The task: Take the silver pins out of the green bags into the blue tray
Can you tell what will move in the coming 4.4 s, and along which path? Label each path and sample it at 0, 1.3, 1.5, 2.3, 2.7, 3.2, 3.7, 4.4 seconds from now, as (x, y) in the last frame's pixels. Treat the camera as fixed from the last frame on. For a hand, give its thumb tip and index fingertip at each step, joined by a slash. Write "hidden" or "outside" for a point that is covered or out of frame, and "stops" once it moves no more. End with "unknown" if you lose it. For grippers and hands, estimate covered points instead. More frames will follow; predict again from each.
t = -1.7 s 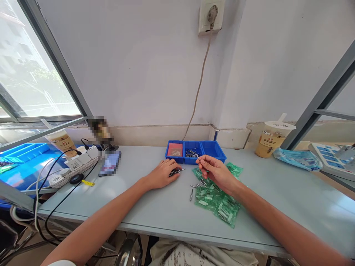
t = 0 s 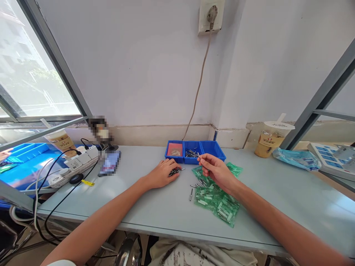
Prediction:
right hand: (201, 159)/(199, 161) (198, 160)/(198, 162) (197, 161)/(200, 162) (202, 158)/(200, 162) (197, 162)/(200, 164) (200, 159)/(200, 164) (202, 154)/(201, 159) (192, 176)/(191, 176)

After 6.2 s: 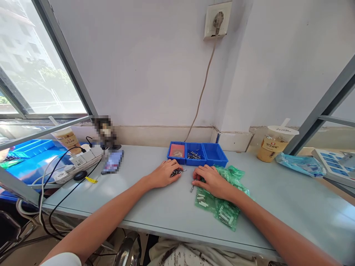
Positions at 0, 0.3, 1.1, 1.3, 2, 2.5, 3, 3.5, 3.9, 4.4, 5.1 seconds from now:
silver pin: hidden hidden (194, 168) (197, 164) (201, 159) (202, 158) (199, 160) (203, 157) (199, 162) stops
left hand: (182, 175)/(183, 171) (181, 174)/(183, 172) (181, 174)/(183, 172) (182, 174)/(184, 172) (182, 175)/(183, 172) (182, 175)/(183, 172) (182, 174)/(184, 172) (182, 175)/(183, 172) (184, 178)/(184, 172) (185, 181)/(184, 172) (183, 177)/(184, 172)
right hand: (192, 180)/(196, 181) (191, 185)/(194, 181) (199, 167)/(198, 171) (200, 164)/(197, 165) (201, 162)/(203, 163) (203, 161)/(203, 161) (201, 164)/(202, 165) (205, 160)/(202, 162) (199, 165)/(202, 165) (200, 164)/(199, 168) (200, 164)/(203, 165)

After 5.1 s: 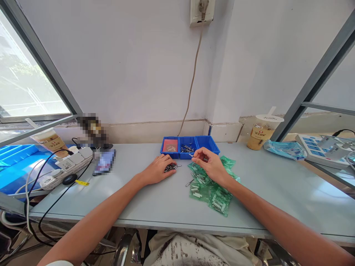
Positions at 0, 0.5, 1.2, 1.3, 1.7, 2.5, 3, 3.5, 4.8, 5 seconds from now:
silver pin: hidden hidden hidden (187, 167) (192, 156) stops
right hand: (192, 157)/(195, 158) (196, 149)/(196, 157) (187, 172)/(189, 176) (188, 166)/(189, 171) (194, 155)/(192, 157) (193, 156)/(192, 160) (191, 159)/(195, 159) (194, 155)/(193, 161) (192, 157)/(191, 161) (193, 156)/(192, 158)

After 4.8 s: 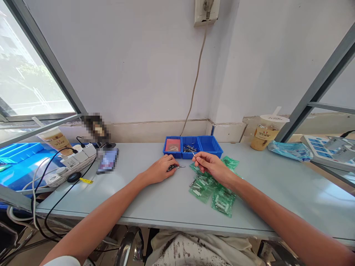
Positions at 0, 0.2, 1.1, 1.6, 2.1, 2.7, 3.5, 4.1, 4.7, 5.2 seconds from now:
right hand: (196, 157)/(194, 161) (197, 155)/(195, 158) (198, 154)/(198, 156) (199, 153)/(197, 157) (199, 153)/(201, 154) (201, 151)/(200, 156) (195, 159)/(199, 159) (198, 153)/(200, 160) (198, 151)/(198, 153) (189, 172)/(188, 174)

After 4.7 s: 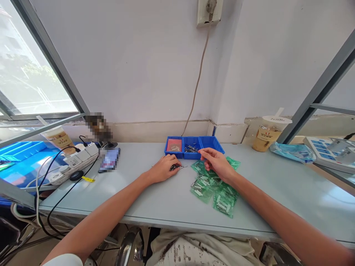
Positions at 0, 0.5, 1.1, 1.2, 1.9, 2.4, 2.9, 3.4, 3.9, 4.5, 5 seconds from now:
silver pin: hidden (185, 168) (187, 171) (188, 171) (194, 162) (199, 153) stops
right hand: (200, 151)/(199, 154) (191, 172)/(190, 174) (191, 172)/(190, 170) (191, 171)/(190, 171) (198, 164)/(201, 165) (200, 155)/(199, 155) (201, 153)/(198, 156) (198, 156)/(199, 158) (198, 155)/(198, 157) (199, 153)/(198, 157) (197, 155)/(199, 158)

